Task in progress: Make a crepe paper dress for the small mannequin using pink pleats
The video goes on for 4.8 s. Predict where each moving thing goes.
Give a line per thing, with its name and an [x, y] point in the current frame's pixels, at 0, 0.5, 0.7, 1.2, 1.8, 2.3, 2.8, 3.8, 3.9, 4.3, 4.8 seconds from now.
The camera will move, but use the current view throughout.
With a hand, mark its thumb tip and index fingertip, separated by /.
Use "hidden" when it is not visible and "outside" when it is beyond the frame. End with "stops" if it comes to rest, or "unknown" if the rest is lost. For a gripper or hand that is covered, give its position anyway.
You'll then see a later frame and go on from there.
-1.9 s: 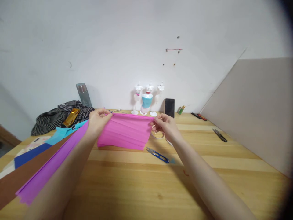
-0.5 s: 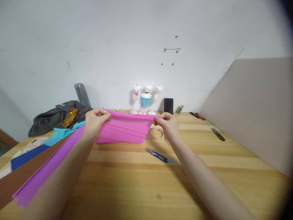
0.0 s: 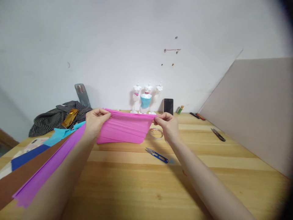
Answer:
right hand: [154, 118]/[159, 120] [154, 117]/[158, 119] [154, 117]/[158, 117] [155, 117]/[153, 115] [156, 117]/[156, 120] [153, 117]/[156, 119] [153, 117]/[154, 115] [151, 118]/[154, 121] stops

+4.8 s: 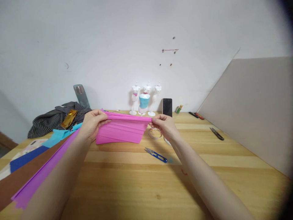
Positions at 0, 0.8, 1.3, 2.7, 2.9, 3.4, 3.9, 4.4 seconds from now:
left hand: [110, 117]/[105, 118] [111, 115]/[107, 117] [110, 110]/[110, 114] [114, 118]/[111, 109] [113, 120]/[112, 112] [113, 120]/[111, 116] [112, 115]/[109, 115] [111, 116]/[108, 114]

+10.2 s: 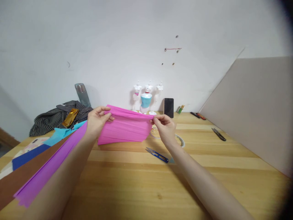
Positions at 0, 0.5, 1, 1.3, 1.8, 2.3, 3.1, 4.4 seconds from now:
left hand: [114, 113]/[110, 110] [115, 115]/[112, 112] [115, 116]/[112, 107] [115, 117]/[113, 112] [113, 116]/[113, 111] [112, 115]/[112, 113] [112, 116]/[111, 115] [112, 117]/[108, 118]

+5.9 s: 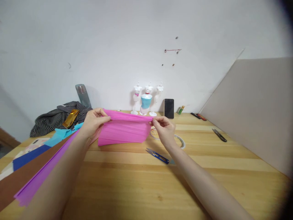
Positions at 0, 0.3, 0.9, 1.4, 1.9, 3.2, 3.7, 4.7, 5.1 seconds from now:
left hand: [113, 118]/[106, 119] [113, 119]/[105, 120] [113, 116]/[108, 117] [111, 120]/[106, 120] [112, 118]/[106, 117] [108, 114]/[108, 116] [112, 115]/[105, 117] stops

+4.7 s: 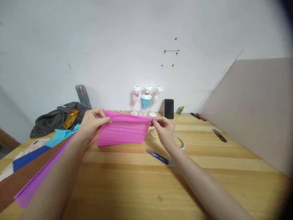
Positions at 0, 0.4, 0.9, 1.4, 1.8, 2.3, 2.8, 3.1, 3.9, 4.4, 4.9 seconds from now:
left hand: [112, 118]/[105, 120] [112, 118]/[107, 119] [111, 118]/[106, 118] [110, 118]/[105, 118] [110, 118]/[105, 118] [111, 116]/[110, 112] [110, 116]/[110, 112] [107, 115]/[109, 113] [111, 116]/[107, 116] stops

